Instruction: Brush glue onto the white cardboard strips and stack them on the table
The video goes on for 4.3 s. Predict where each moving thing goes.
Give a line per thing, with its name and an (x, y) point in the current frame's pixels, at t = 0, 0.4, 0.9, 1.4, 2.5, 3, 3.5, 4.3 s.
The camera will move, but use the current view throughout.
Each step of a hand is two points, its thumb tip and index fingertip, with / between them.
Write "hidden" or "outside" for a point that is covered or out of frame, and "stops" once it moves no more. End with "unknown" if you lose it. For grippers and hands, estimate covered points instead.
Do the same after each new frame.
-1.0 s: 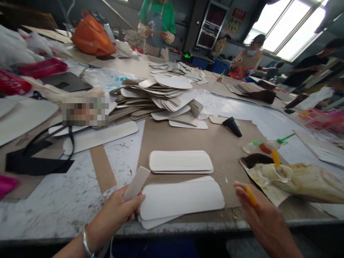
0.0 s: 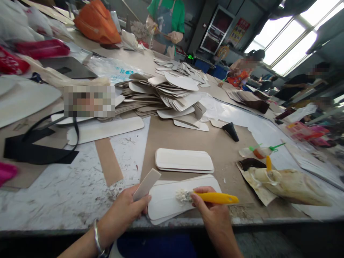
yellow-handled glue brush: (210, 198) (225, 204) (213, 210) (226, 212) (207, 197) (197, 188) (231, 192) (168, 178)
bundle of thin white fabric strips: (144, 188) (144, 188) (143, 188) (142, 188) (141, 183) (161, 193) (179, 229) (150, 224)
thin white fabric strip: hidden hidden hidden hidden hidden hidden (216, 187) (181, 200)
left hand: (153, 194)/(147, 202) (155, 194)/(147, 206) (153, 197)/(146, 208) (152, 196)/(144, 207) (150, 183)/(146, 198) (178, 197)/(172, 200) (180, 244)/(176, 252) (144, 207)/(154, 195)
right hand: (191, 194)/(194, 193) (213, 195)/(211, 192) (203, 203)/(201, 196) (208, 200)/(205, 195) (199, 188)/(187, 194) (182, 186)/(178, 195) (217, 187)/(214, 188) (166, 187)/(173, 189)

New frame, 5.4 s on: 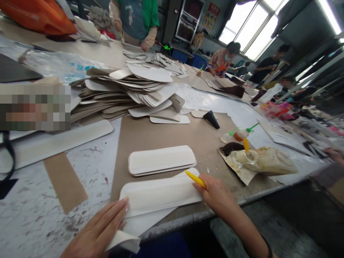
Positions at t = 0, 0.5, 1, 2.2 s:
yellow-handled glue brush: (198, 181) (193, 180) (212, 185) (211, 199)
bundle of thin white fabric strips: (123, 242) hidden hidden (73, 216)
rounded white cardboard strip: (161, 193) (161, 193) (168, 193) (150, 210)
thin white fabric strip: (160, 196) (160, 194) (163, 194) (152, 206)
right hand: (198, 183)/(199, 187) (198, 182)/(198, 184) (208, 183)/(205, 191) (193, 193)/(191, 198)

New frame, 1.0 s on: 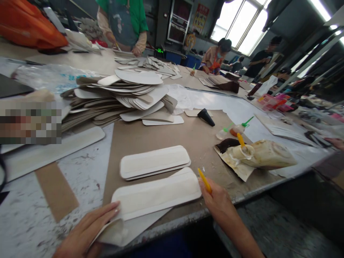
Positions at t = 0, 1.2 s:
yellow-handled glue brush: (206, 183) (204, 197)
rounded white cardboard strip: (157, 194) (135, 214)
thin white fabric strip: (157, 196) (142, 209)
right hand: (201, 182)/(199, 190) (185, 193)/(185, 198)

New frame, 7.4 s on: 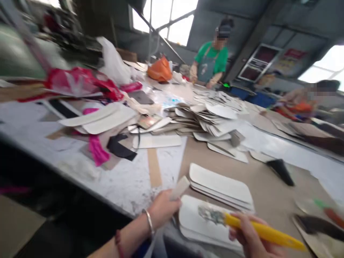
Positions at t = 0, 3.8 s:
left hand: (184, 199)/(181, 202) outside

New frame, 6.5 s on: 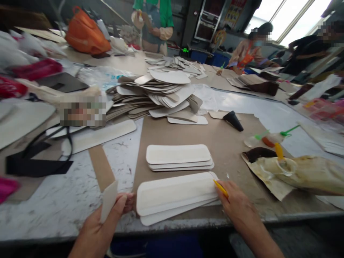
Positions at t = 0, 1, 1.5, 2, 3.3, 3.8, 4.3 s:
yellow-handled glue brush: (222, 189) (226, 188) (229, 189) hidden (222, 196) (240, 201) (179, 205)
bundle of thin white fabric strips: (109, 202) (122, 189) (128, 168) (133, 149) (129, 200) (128, 200) (132, 212)
rounded white cardboard strip: (177, 193) (171, 197) (170, 193) (176, 156) (169, 158) stops
thin white fabric strip: (177, 193) (170, 197) (170, 193) (176, 156) (169, 158) stops
left hand: (125, 195)/(130, 197) (140, 195)/(132, 196) unknown
right hand: (216, 187)/(213, 184) (215, 185)/(213, 187) (215, 187)/(222, 201) unknown

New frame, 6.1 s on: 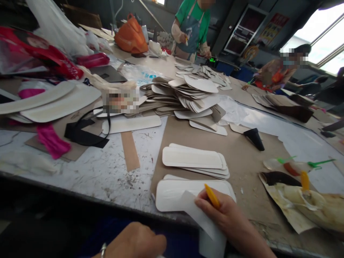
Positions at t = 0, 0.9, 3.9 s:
yellow-handled glue brush: (213, 198) (173, 186) (249, 205)
bundle of thin white fabric strips: hidden (153, 183) (142, 180)
thin white fabric strip: (203, 221) (197, 216) (188, 195)
left hand: (160, 254)/outside (165, 191)/(157, 196) (162, 182)/(152, 188)
right hand: (196, 199)/(201, 209) (171, 189)/(174, 192) (234, 197)/(224, 198)

